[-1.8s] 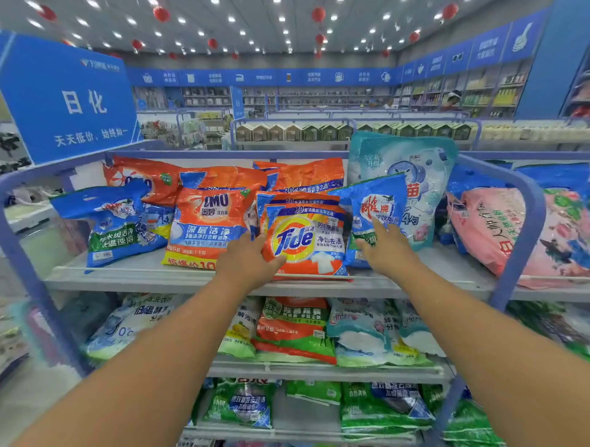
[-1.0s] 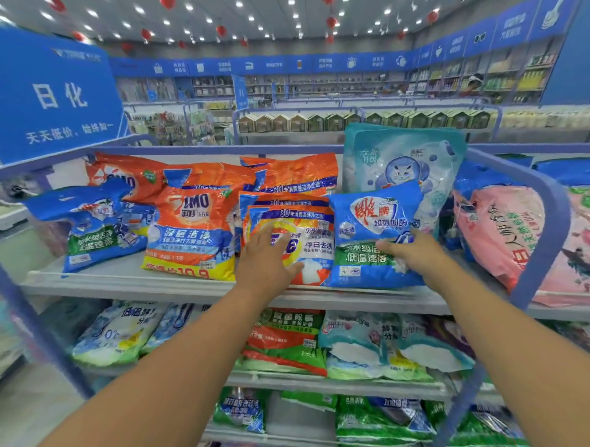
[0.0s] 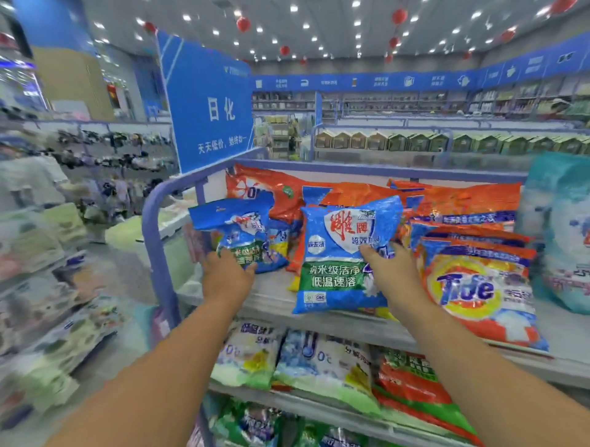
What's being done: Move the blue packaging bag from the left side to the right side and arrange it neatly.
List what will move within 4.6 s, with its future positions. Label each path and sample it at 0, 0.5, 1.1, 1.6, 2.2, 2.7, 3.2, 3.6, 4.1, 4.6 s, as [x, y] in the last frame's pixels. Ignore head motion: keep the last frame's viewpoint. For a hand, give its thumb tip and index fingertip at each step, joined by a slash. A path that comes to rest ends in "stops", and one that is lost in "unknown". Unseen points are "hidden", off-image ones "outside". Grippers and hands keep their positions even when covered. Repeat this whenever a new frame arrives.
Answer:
blue detergent bag: [346, 256] [338, 254] [384, 257] outside outside outside outside outside outside outside
blue detergent bag: [240, 232] [238, 236] [276, 225] outside outside outside outside outside outside outside
left hand: [255, 264]/[228, 256] [252, 243]/[236, 231] [271, 218]/[259, 204] [557, 326]/[552, 303] outside outside outside outside outside outside
right hand: [365, 242]/[373, 240] [347, 234]/[363, 238] [404, 247]/[418, 242] outside unknown

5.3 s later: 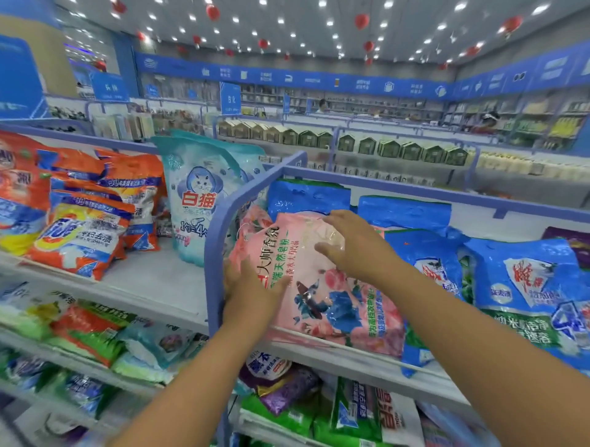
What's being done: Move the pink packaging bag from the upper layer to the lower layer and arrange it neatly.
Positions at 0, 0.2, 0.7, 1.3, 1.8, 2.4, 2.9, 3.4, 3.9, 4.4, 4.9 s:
pink spouted soap powder pouch: [318, 286] [320, 283] [324, 287] [336, 239] [340, 253] [336, 217] [342, 328] outside outside outside outside
left hand: [288, 274]/[248, 249] [279, 261]/[240, 249] [285, 241]/[245, 246] [349, 160]/[360, 127] [332, 212]/[288, 199] [308, 210]/[289, 198] [302, 302]/[287, 297] outside outside outside outside
right hand: [316, 243]/[323, 214] [322, 243]/[342, 222] [336, 238]/[359, 237] [386, 225]/[399, 231] [388, 229]/[381, 223] [380, 210]/[389, 211] [387, 357]/[396, 324] outside outside outside outside

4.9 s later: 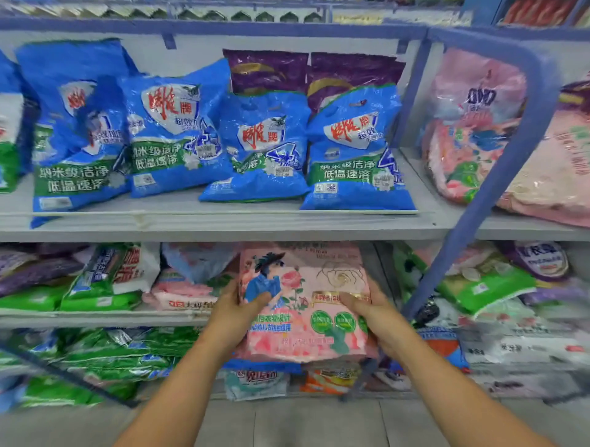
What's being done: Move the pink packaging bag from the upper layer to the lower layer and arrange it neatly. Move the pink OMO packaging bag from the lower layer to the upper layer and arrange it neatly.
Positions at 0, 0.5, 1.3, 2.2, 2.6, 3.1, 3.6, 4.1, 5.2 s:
pink spouted soap powder pouch: [304, 300] [311, 273] [292, 273] [298, 273] stops
pink and blue OMO bag: [198, 260] [198, 260] [198, 260] [196, 267] [194, 278] [199, 289] [174, 324] [176, 323] [207, 282]
green and white detergent bag: [115, 270] [115, 270] [115, 270] [115, 270] [115, 270] [115, 270] [115, 270] [115, 270] [106, 257]
left hand: [271, 290]/[247, 271] [305, 284]/[269, 269] [273, 280]/[264, 270] [192, 278]/[193, 287] [187, 312]/[191, 314] [133, 285]/[143, 297] [126, 313]/[153, 326] [138, 318]/[144, 307] [118, 281]/[125, 263]
right hand: [336, 300]/[346, 277] [323, 287]/[344, 256] [310, 277]/[324, 254] [225, 284]/[224, 289] [202, 286]/[192, 298] [197, 301]/[203, 302] [181, 338]/[191, 325] [186, 330]/[192, 332] [212, 284]/[229, 272]

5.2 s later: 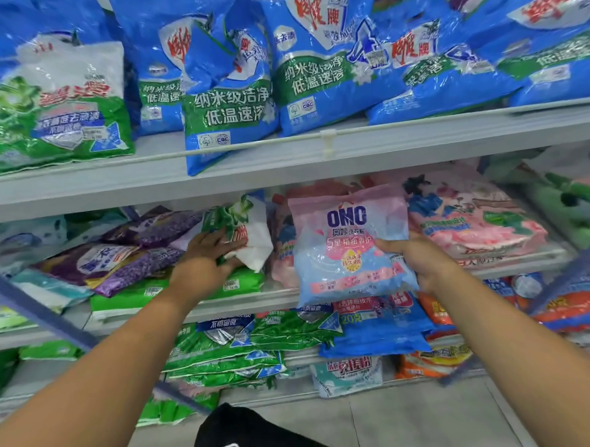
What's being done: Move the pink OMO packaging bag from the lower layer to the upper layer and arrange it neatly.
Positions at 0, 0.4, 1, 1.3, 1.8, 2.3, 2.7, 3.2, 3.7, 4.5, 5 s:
pink and blue OMO bag: [350, 244] [344, 235] [338, 235] [337, 236] [337, 238] [339, 241] [350, 241] [353, 246] [348, 247] [343, 251] [343, 252]
pink and blue OMO bag: hidden [244, 222] [244, 222] [248, 218] [251, 221] [246, 247] [242, 252] [241, 267] [235, 284] [238, 273] [244, 273]
green and white detergent bag: [230, 230] [205, 230] [173, 233] [167, 252] stops
left hand: [241, 260]/[243, 239] [195, 230]/[191, 225] [209, 255]/[183, 232] [244, 234]/[231, 230] [240, 230]/[237, 219] [217, 283]/[204, 289] [217, 270]/[235, 295] [237, 287]/[245, 288] [169, 297]/[199, 301] [190, 230]/[202, 254] [216, 275]/[212, 277]
right hand: [369, 242]/[373, 230] [359, 219]/[364, 214] [357, 234]/[351, 237] [355, 235]/[351, 238] [356, 237]/[349, 241] [357, 238]/[350, 245] [366, 236]/[365, 236] [365, 243]/[367, 245] [364, 234]/[366, 227] [355, 244]/[359, 246] [359, 246]/[361, 245]

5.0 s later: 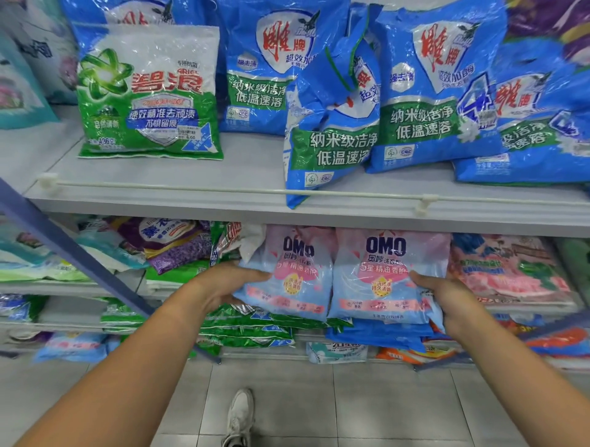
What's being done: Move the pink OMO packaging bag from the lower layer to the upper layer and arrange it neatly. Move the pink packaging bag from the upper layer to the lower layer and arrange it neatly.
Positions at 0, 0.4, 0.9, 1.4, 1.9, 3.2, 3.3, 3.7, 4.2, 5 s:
pink and blue OMO bag: [387, 275] [391, 277] [390, 281] [483, 316] outside outside outside outside outside outside
pink and blue OMO bag: [290, 273] [295, 281] [298, 285] [341, 333] [483, 271] outside outside outside outside outside
left hand: [274, 277]/[266, 275] [289, 269]/[289, 275] [299, 273]/[291, 270] [390, 357]/[352, 317] outside/[556, 241] unknown
right hand: [406, 276]/[404, 272] [410, 265]/[406, 266] [405, 259]/[421, 259] [513, 317]/[499, 308] outside outside outside outside outside outside

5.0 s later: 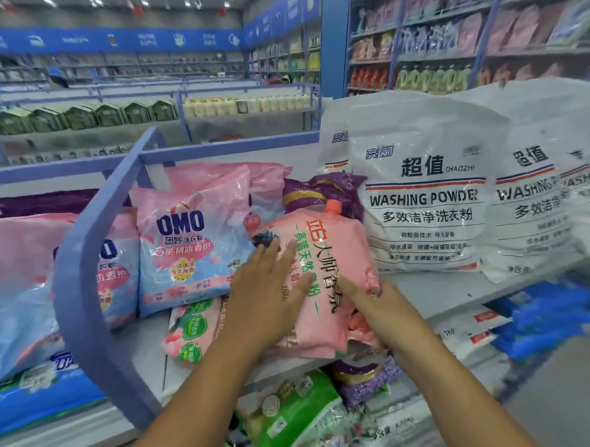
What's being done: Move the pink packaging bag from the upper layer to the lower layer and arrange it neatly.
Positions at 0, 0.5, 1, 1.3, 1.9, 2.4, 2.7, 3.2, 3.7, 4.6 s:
pink spouted soap powder pouch: [300, 286] [297, 280] [360, 244] [391, 224] [360, 241] [357, 245] [379, 257] outside hidden outside
left hand: [309, 272]/[294, 237] [304, 270]/[289, 233] [300, 257]/[269, 228] [303, 248]/[261, 227] [331, 214]/[306, 212] [330, 214]/[305, 212] [337, 217]/[311, 215] outside/[255, 429] unknown
right hand: [335, 279]/[350, 289] [336, 265]/[342, 258] [409, 208]/[423, 201] [435, 153]/[436, 139] [418, 195]/[452, 172] [380, 236]/[393, 232] [411, 236]/[418, 225] [409, 425]/[384, 369] unknown

